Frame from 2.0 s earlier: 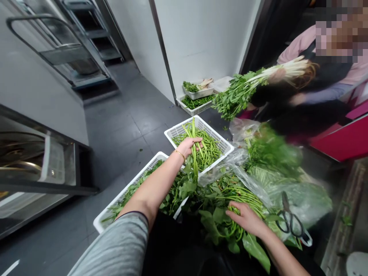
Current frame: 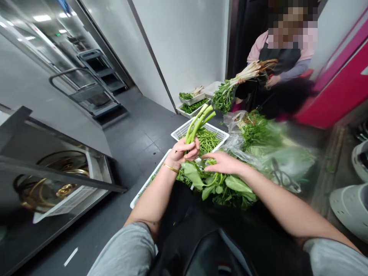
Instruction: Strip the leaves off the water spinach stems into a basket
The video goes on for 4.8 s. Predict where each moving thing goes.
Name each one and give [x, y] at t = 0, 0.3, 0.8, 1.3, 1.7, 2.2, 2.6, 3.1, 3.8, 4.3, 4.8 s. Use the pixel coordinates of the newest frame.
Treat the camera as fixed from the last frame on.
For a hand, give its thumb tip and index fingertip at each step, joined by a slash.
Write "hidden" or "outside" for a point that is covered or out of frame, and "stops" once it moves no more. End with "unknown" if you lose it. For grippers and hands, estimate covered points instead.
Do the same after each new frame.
bunch of thick water spinach stems: [191, 136] [194, 141] [203, 140] [185, 156] [182, 153] [196, 168] [193, 150] [196, 150] [185, 149] [184, 153] [184, 153]
handful of water spinach leaves: [223, 186] [226, 188] [223, 191] [256, 181] [227, 193] [238, 201] [241, 186] [232, 188] [267, 172] [253, 217] [234, 187]
left hand: [197, 145]/[197, 148] [199, 148]/[202, 152] [215, 151]/[214, 151] [189, 144]/[191, 147] [177, 137]/[183, 141] [199, 160]/[201, 161] [207, 153]/[209, 153] [214, 165]/[213, 161] [183, 144]/[181, 142] [179, 144]/[178, 145] [173, 146]/[172, 146]
right hand: [204, 169]/[201, 163] [205, 167]/[203, 164] [217, 160]/[217, 163] [243, 168]/[240, 163] [208, 176]/[210, 174] [223, 185]/[223, 184] [225, 164]/[224, 163] [221, 168]/[218, 164] [257, 151]/[254, 142] [246, 208]/[242, 207] [228, 163]/[228, 164]

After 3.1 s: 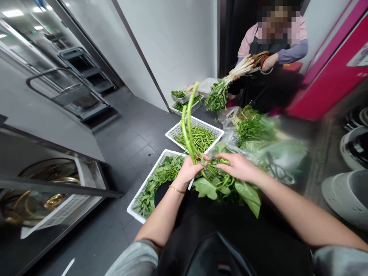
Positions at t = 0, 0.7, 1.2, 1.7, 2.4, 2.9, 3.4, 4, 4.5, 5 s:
bunch of thick water spinach stems: [191, 150] [179, 150] [178, 154] [178, 154] [172, 151] [178, 157] [172, 137] [176, 142] [175, 150] [171, 158]
handful of water spinach leaves: [229, 186] [263, 168] [251, 213] [231, 185] [248, 186] [244, 193] [252, 180] [262, 164] [243, 187] [245, 178]
left hand: [209, 164]/[209, 160] [176, 144]/[174, 143] [172, 144]/[171, 145] [167, 147]/[165, 147] [159, 146]/[158, 141] [169, 152]/[168, 152] [170, 132]/[166, 131] [173, 139]/[170, 136] [168, 143]/[166, 143] [158, 145]/[157, 148]
right hand: [217, 167]/[214, 162] [252, 147]/[248, 139] [244, 205]/[240, 204] [224, 161]/[224, 162] [235, 165]/[231, 161] [227, 176]/[225, 179] unknown

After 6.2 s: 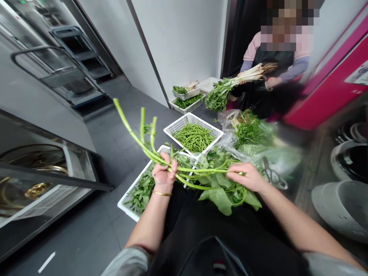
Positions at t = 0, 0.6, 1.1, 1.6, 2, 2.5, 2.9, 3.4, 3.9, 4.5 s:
bunch of thick water spinach stems: [170, 166] [175, 165] [181, 161] [164, 167] [171, 166] [171, 164] [161, 163] [166, 166] [169, 164] [144, 171]
handful of water spinach leaves: [231, 193] [235, 195] [235, 197] [276, 190] [227, 193] [237, 196] [256, 200] [224, 193] [220, 198] [167, 186]
left hand: [167, 164]/[166, 163] [179, 165]/[178, 163] [187, 167]/[187, 163] [161, 160]/[162, 165] [167, 162]/[168, 168] [174, 165]/[174, 171] [163, 163]/[164, 169] [171, 170]/[172, 176] [179, 171]/[180, 177] [142, 166]/[145, 174]
right hand: [228, 172]/[229, 180] [211, 179]/[213, 181] [214, 178]/[215, 174] [276, 169]/[282, 175] [218, 176]/[218, 177] [236, 177]/[236, 180] [250, 183]/[253, 187] [218, 171]/[215, 174] [208, 183]/[208, 179] unknown

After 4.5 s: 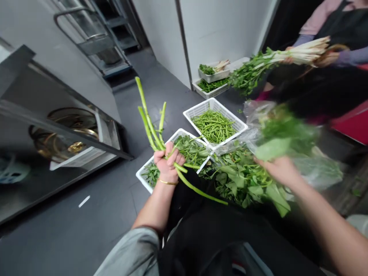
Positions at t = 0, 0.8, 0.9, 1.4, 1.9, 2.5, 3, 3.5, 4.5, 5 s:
bunch of thick water spinach stems: [166, 155] [98, 176] [105, 171] [181, 146] [207, 141] [202, 123] hidden hidden hidden hidden
handful of water spinach leaves: [187, 177] [144, 154] [144, 154] hidden hidden hidden hidden hidden hidden hidden
single water spinach stem: hidden hidden hidden hidden hidden hidden hidden hidden [242, 152] [225, 155]
left hand: [164, 150]/[166, 158] [94, 179]/[102, 184] [106, 169]/[116, 177] [188, 149]/[187, 151] [215, 140]/[212, 142] [209, 118]/[206, 120] [222, 141]/[221, 141] unknown

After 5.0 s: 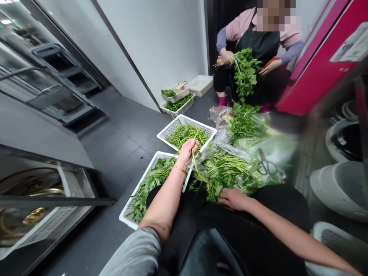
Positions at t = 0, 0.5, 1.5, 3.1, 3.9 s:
single water spinach stem: [194, 163] [200, 161] [203, 164] hidden hidden
left hand: [196, 139]/[198, 145] [203, 142]/[206, 147] [201, 166]/[202, 171] [176, 145]/[174, 144] [210, 163]/[211, 161]
right hand: [219, 202]/[223, 202] [202, 158]/[203, 155] [220, 162]/[221, 166] [218, 180]/[218, 181] [234, 171]/[233, 164]

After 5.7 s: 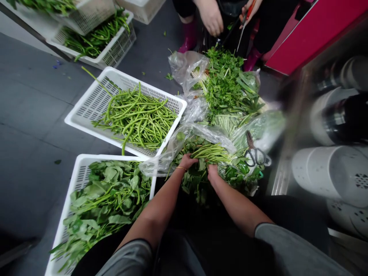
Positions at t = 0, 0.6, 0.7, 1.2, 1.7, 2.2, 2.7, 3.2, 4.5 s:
leafy bunch of water spinach: [204, 169] [210, 175] [212, 172] [216, 180] [243, 208] [244, 224] [255, 273] [247, 211] [248, 191]
left hand: [197, 161]/[197, 158] [197, 155]/[194, 151] [199, 156]/[194, 150] [203, 158]/[194, 148] [201, 160]/[194, 143] [237, 272]/[226, 218] unknown
right hand: [204, 160]/[204, 159] [216, 173]/[217, 172] [215, 170]/[217, 169] [216, 174]/[216, 174] [259, 198]/[257, 195] [279, 210]/[272, 209] [311, 218]/[297, 221] [327, 198]/[312, 192] [317, 175]/[293, 166]

